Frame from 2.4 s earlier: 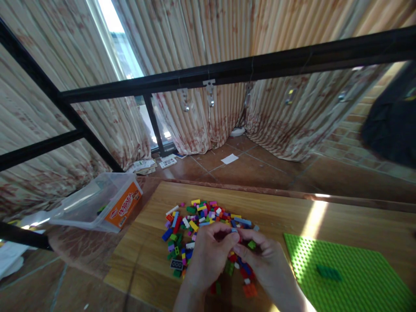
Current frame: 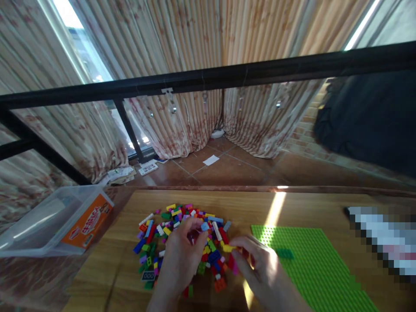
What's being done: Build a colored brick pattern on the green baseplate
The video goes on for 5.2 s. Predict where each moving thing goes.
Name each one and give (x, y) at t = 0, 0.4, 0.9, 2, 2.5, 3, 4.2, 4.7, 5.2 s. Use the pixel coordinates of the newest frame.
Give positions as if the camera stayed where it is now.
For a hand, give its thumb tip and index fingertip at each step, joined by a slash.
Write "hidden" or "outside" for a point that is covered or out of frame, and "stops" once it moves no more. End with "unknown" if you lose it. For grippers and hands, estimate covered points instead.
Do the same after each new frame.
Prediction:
small light blue brick: (205, 226) (272, 248) (299, 251) (295, 252) (296, 252) (293, 251) hidden hidden (294, 252)
yellow brick: (228, 248) (309, 243) (320, 246) hidden hidden hidden hidden hidden (316, 246)
left hand: (206, 231)/(206, 228) (268, 250)/(272, 247) (295, 255)/(304, 254) (285, 258)/(294, 252) (285, 258)/(294, 252) (285, 260)/(294, 247) (289, 256)/(298, 255) (286, 254)/(292, 251) (287, 260)/(293, 246)
right hand: (238, 250)/(231, 250) (314, 239)/(307, 246) (323, 248)/(311, 243) (304, 257)/(297, 258) (302, 257)/(296, 261) (302, 256)/(290, 252) (297, 248)/(292, 258) (296, 247)/(292, 258) (326, 253)/(317, 242)

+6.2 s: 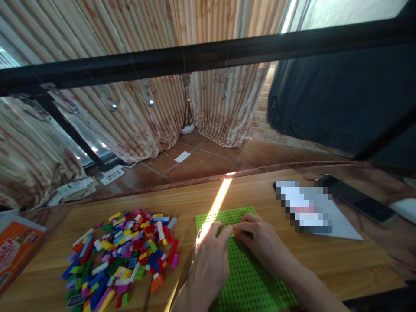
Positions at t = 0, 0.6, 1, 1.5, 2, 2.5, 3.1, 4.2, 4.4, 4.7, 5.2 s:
left hand: (223, 244)/(235, 230) (230, 248)/(231, 230) (224, 246)/(233, 228) (201, 226)/(205, 213) (195, 225)/(201, 218) (140, 219)/(147, 213) (73, 241)/(77, 271) (112, 268)/(116, 263) (109, 259)/(114, 255) (111, 256)/(116, 252) (113, 264)/(120, 256)
right hand: (237, 233)/(230, 235) (236, 231)/(235, 239) (245, 227)/(239, 220) (240, 228)/(241, 232) (238, 228)/(242, 235) (216, 233)/(218, 242) (163, 281)/(162, 287) (160, 282)/(149, 287) (161, 278)/(152, 281) (164, 273)/(156, 275) (176, 247)/(168, 245)

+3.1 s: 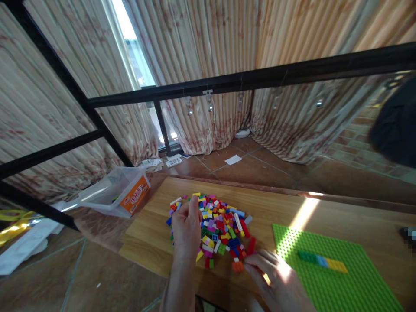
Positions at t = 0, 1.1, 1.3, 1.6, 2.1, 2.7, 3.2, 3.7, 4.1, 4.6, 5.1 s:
gray brick: (248, 220) (248, 220) (248, 220) (248, 220) (248, 220) (254, 222) (297, 240) (317, 248) (310, 256) (306, 263) (308, 263)
left hand: (198, 198)/(198, 220) (200, 231)/(202, 228) (200, 222)/(201, 221) (204, 221)/(204, 220) (204, 228)/(207, 224) (215, 215)/(215, 213) (278, 246)/(282, 223) (311, 256)/(306, 230) (301, 261)/(305, 239) (299, 270)/(296, 238) (301, 271)/(299, 242)
right hand: (250, 264)/(245, 268) (243, 262)/(233, 261) (242, 260)/(234, 258) (245, 257)/(237, 255) (259, 240)/(249, 235) (257, 228)/(253, 228) (297, 243)/(294, 241) (324, 251)/(323, 253) (345, 245)/(341, 256) (350, 244)/(341, 251) (323, 258)/(322, 263)

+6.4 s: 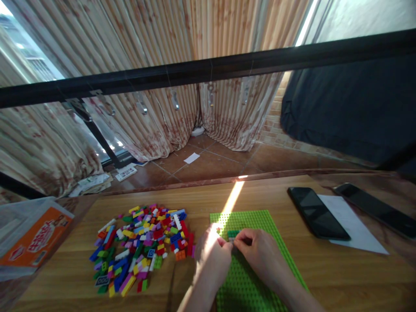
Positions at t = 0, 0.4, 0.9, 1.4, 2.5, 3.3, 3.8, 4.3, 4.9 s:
left hand: (225, 247)/(225, 236) (224, 247)/(223, 235) (222, 238)/(221, 230) (216, 235)/(218, 229) (229, 254)/(243, 256) (228, 258)/(238, 254) (162, 225)/(170, 219) (142, 221)/(147, 216) (144, 222)/(147, 217)
right hand: (238, 240)/(235, 248) (238, 241)/(235, 248) (248, 222)/(245, 226) (240, 235)/(236, 233) (239, 234)/(236, 242) (238, 226)/(237, 229) (210, 238)/(210, 241) (181, 247)/(169, 238) (176, 247)/(169, 245)

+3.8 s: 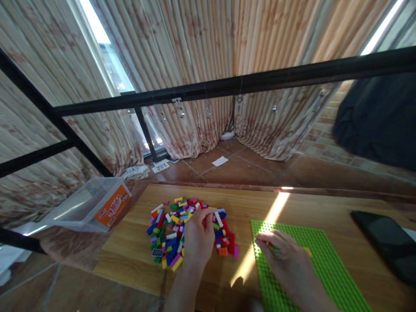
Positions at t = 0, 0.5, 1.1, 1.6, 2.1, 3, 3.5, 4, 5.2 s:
dark blue brick: (218, 234) (215, 235) (216, 236) (246, 240) (275, 265) (287, 274) (288, 273) (286, 274) (282, 274)
left hand: (210, 216)/(216, 213) (193, 209)/(195, 206) (196, 210)/(196, 206) (232, 234)/(236, 223) (270, 275)/(277, 262) (283, 285)/(291, 269) (272, 271)/(278, 262) (277, 269)/(278, 274) (271, 267)/(276, 275)
right hand: (258, 240)/(256, 243) (223, 241)/(212, 230) (219, 240)/(213, 236) (247, 231)/(241, 231) (278, 252)/(271, 248) (303, 238)/(297, 243) (300, 263)/(308, 278) (294, 274)/(301, 291) (291, 272)/(299, 288)

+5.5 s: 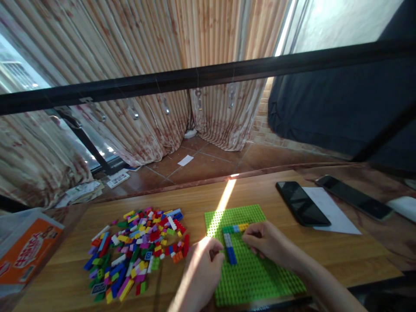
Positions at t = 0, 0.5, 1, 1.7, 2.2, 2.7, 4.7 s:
left hand: (219, 256)/(225, 257) (233, 262)/(239, 253) (233, 263)/(240, 256) (220, 243)/(225, 232) (202, 231)/(205, 221) (159, 222)/(161, 215) unknown
right hand: (242, 239)/(248, 250) (243, 234)/(246, 245) (238, 235)/(242, 246) (251, 225)/(244, 218) (240, 224)/(236, 225) (235, 223)/(229, 222) (126, 293)/(120, 288)

